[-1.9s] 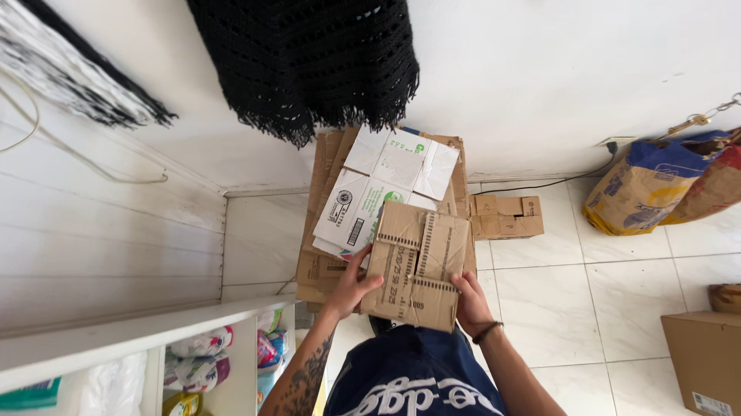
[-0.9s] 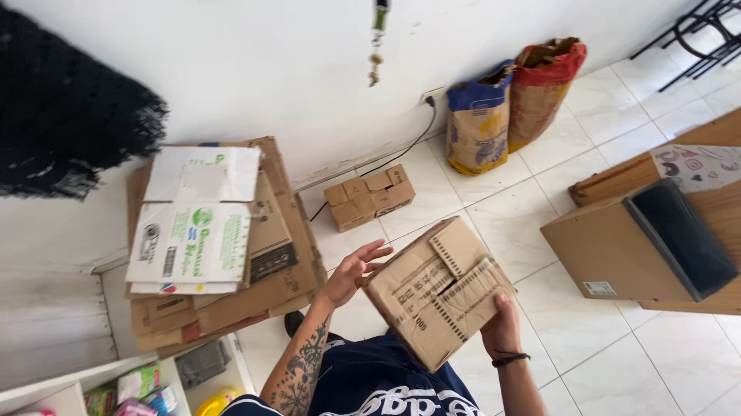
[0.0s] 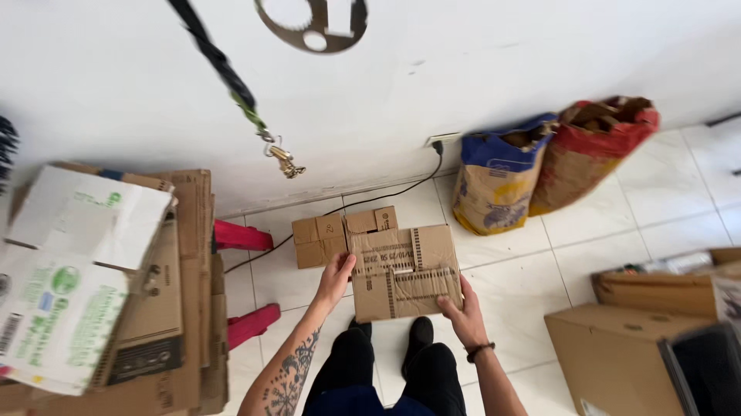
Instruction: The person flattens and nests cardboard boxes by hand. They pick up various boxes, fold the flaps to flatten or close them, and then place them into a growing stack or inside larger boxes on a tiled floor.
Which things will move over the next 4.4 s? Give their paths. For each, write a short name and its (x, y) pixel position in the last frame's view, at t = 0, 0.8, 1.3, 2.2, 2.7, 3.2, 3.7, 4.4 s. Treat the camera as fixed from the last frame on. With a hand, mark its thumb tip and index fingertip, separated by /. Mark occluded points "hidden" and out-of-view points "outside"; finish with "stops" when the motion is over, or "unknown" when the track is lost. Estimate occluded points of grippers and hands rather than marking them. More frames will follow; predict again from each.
small brown cardboard box with black print: (404, 273) (374, 226) stops
left hand: (354, 256)/(356, 256) (354, 235)/(342, 220) (357, 244)/(347, 223) (358, 240)/(350, 225) (377, 244)/(374, 235) (436, 339)/(432, 312) outside/(373, 410) outside
right hand: (440, 297)/(447, 273) (392, 233)/(402, 224) (394, 237)/(403, 229) (398, 236)/(410, 230) (416, 249)/(407, 245) (437, 327)/(417, 330) (450, 362)/(424, 370) outside

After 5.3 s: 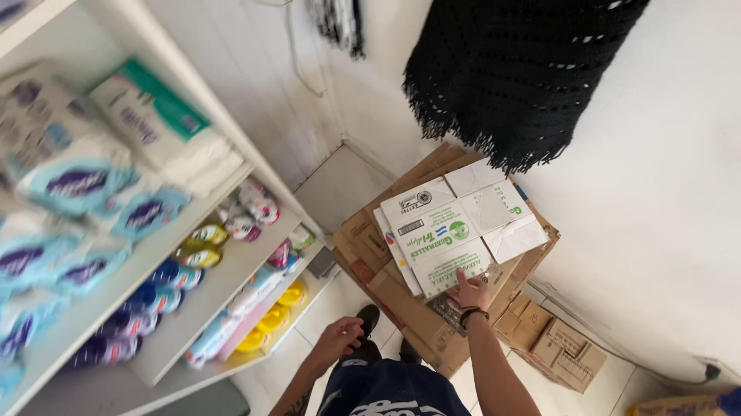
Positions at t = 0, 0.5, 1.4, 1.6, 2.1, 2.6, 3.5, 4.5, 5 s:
white cardboard box with green print: (461, 226) (461, 226) (453, 230) (447, 239) (442, 266) (447, 231) (440, 236) (432, 234) (430, 252)
left hand: (358, 325)/(364, 324) (372, 250)/(372, 243) (395, 220)/(388, 206) (388, 241)/(382, 232) (383, 264)/(377, 258) (404, 208)/(382, 212) (412, 269)/(422, 273) (419, 189)/(431, 201) (383, 236)/(405, 233)
right hand: (458, 267)/(465, 278) (456, 271)/(474, 282) (451, 289)/(481, 286) (452, 299)/(472, 292) (452, 331)/(467, 310) (462, 300)/(492, 287) (451, 295)/(473, 284) (455, 292)/(462, 276) (477, 282)/(486, 244)

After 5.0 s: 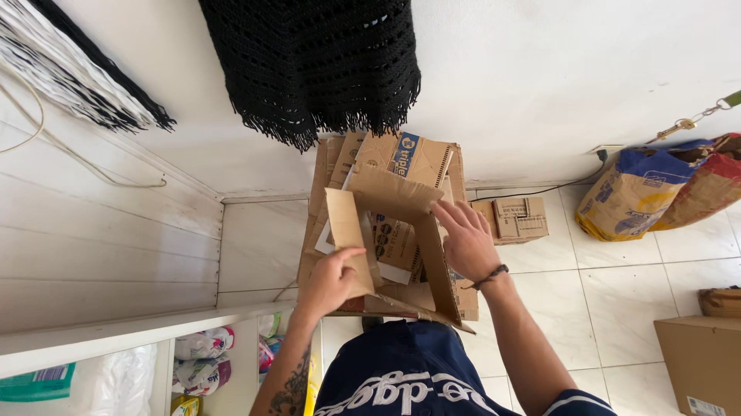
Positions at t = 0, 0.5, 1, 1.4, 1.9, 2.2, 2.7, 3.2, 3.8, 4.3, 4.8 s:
white cardboard box with green print: (395, 247) (385, 253) (385, 252) (393, 249) (392, 239) (394, 239) (398, 241) (399, 247) (401, 256) (396, 264) (397, 262)
left hand: (350, 272)/(365, 252) (342, 272)/(348, 244) (334, 264)/(341, 229) (343, 272)/(353, 237) (348, 262)/(353, 212) (356, 267)/(366, 217) (407, 286)/(397, 246) (411, 277)/(400, 256) (398, 224)/(408, 205) (386, 222)/(400, 217) (385, 232)/(391, 238)
right hand: (449, 240)/(431, 205) (407, 281)/(402, 237) (442, 345)/(420, 289) (413, 284)/(422, 258) (402, 251)/(425, 219) (384, 239)/(411, 199) (397, 232)/(416, 197) (408, 225)/(414, 197) (407, 237)/(417, 215) (408, 247)/(415, 227) (414, 249)/(418, 228)

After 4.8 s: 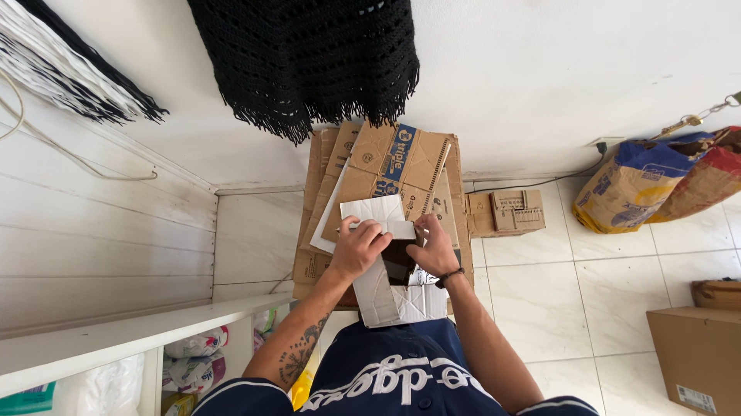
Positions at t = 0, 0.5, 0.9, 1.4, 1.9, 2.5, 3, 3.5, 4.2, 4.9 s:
white cardboard box with green print: (394, 261) (393, 263) (395, 264) (403, 268) (408, 213) (394, 224) stops
left hand: (381, 231)/(388, 236) (383, 258)/(386, 259) (376, 251)/(352, 222) (378, 252)/(358, 238) (338, 250)/(355, 237) (373, 248)/(355, 230) (387, 238)/(356, 191) (357, 233)/(344, 197) (377, 241)/(351, 192) (398, 250)/(384, 209)
right hand: (411, 247)/(415, 225) (408, 248)/(413, 219) (409, 241)/(430, 216) (431, 239)/(437, 233) (489, 236)/(456, 218) (411, 279)/(430, 229) (411, 280)/(419, 243) (424, 250)/(425, 255) (396, 232)/(419, 199) (393, 203)/(406, 171)

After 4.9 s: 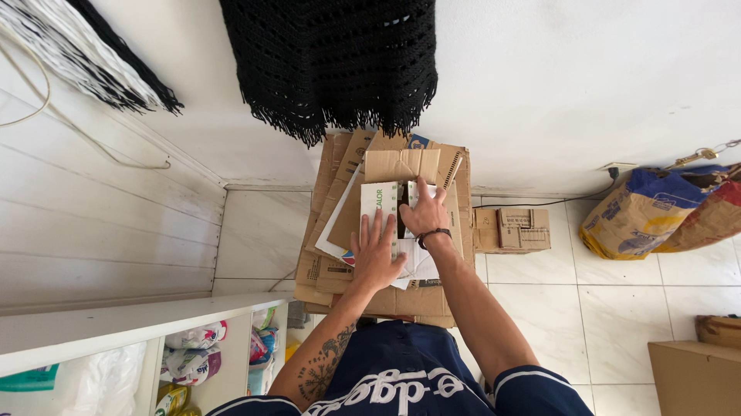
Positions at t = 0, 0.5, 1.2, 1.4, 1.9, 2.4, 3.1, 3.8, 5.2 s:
white cardboard box with green print: (399, 226) (402, 232) (404, 234) (402, 234) (402, 234) (399, 234) (397, 233) (404, 238) (396, 241)
left hand: (404, 257)/(393, 215) (395, 226)/(395, 220) (396, 215)/(407, 185) (393, 218)/(404, 202) (399, 221)/(419, 205) (401, 216)/(402, 187) (384, 214)/(392, 207) (378, 208)/(375, 198) (352, 217)/(359, 227)
right hand: (402, 210)/(417, 179) (414, 210)/(431, 192) (420, 208)/(434, 190) (420, 209)/(434, 192) (414, 206)/(429, 193) (416, 211)/(428, 195) (409, 211)/(432, 188) (422, 219)/(431, 214) (428, 249)/(430, 219)

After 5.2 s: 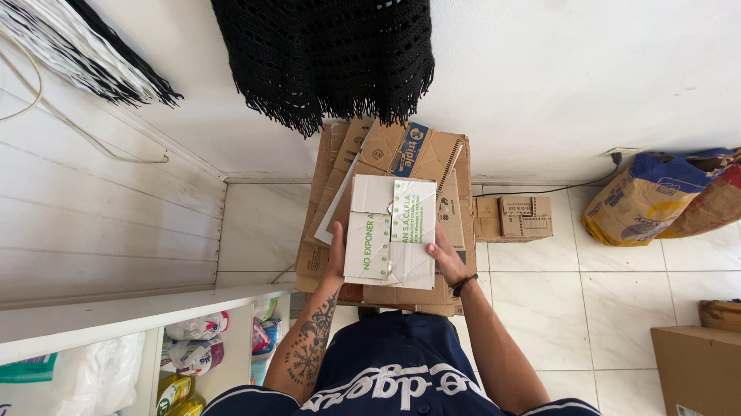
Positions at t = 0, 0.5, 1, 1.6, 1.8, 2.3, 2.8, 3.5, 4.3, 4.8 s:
white cardboard box with green print: (391, 231) (391, 243) (383, 243) (385, 228) (389, 226) (434, 252) (594, 287) (712, 262) (546, 271) (518, 263)
left hand: (346, 207)/(355, 218) (337, 226)/(348, 228) (352, 239)/(353, 225) (342, 234)/(352, 220) (338, 229)/(355, 217) (392, 263)/(385, 228) (567, 281)/(567, 249) (669, 214)/(637, 207) (536, 256)/(516, 256) (506, 254)/(489, 250)
right hand: (424, 238)/(426, 208) (429, 254)/(419, 213) (419, 267)/(425, 208) (429, 236)/(425, 205) (438, 232)/(426, 210) (479, 276)/(482, 235) (688, 313)/(668, 264) outside (562, 266)/(562, 268) (532, 256)/(533, 262)

